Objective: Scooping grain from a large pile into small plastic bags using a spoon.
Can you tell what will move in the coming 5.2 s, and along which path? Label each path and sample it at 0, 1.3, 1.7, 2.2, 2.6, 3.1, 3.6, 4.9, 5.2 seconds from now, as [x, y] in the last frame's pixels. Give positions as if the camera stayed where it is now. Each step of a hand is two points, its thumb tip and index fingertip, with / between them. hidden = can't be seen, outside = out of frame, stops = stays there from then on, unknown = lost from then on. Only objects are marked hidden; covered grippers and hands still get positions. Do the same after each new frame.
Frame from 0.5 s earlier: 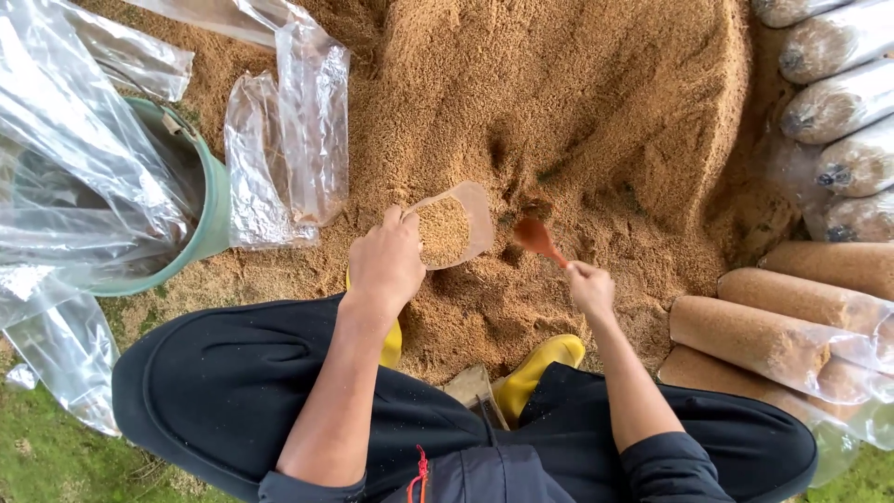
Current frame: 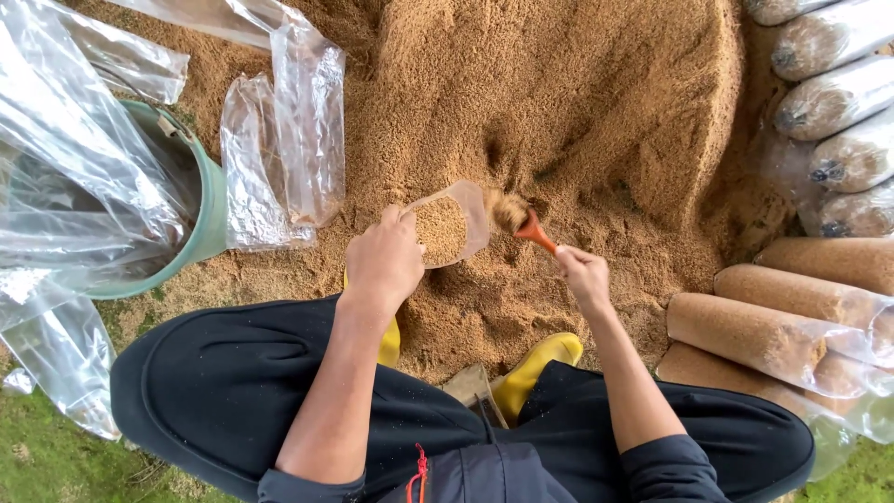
orange spoon: [534, 232] [528, 264] [510, 280] [540, 228] [509, 217] [533, 275] [527, 253] [513, 262] [541, 222]
left hand: [409, 251]/[408, 221] [421, 263]/[411, 209] [427, 260]/[411, 208] [413, 223]/[405, 242] [418, 220]/[407, 242] [413, 222]/[406, 245] [413, 227]/[403, 247] [417, 228]/[405, 242] [419, 226]/[406, 240]
right hand: [559, 251]/[554, 248] [555, 277]/[556, 277] [530, 290]/[530, 286] [571, 244]/[567, 242] [557, 233]/[554, 234] [561, 287]/[563, 287] [556, 264]/[555, 262] [531, 275]/[532, 273] [571, 245]/[569, 242]

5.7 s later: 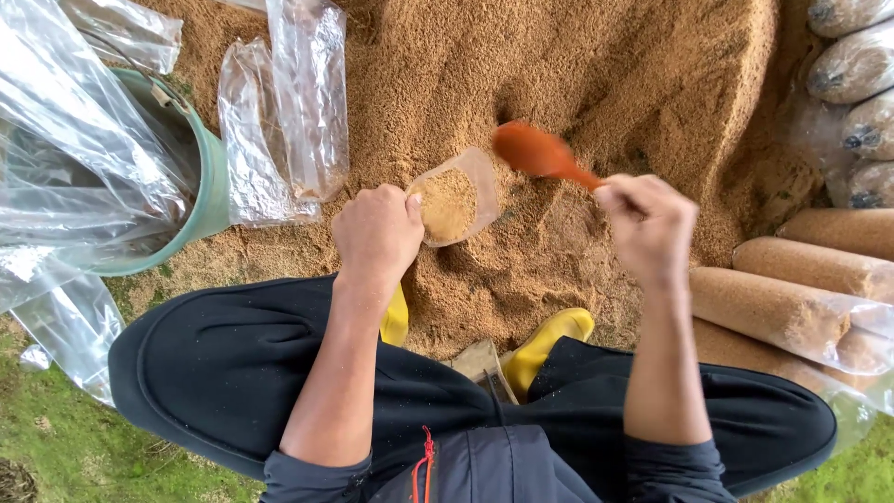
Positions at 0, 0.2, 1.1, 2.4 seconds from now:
orange spoon: [553, 158] [587, 241] [532, 218] [511, 244]
right hand: [600, 194]/[595, 194] [620, 250]/[622, 248] [567, 229]/[564, 225] [540, 250]/[537, 250]

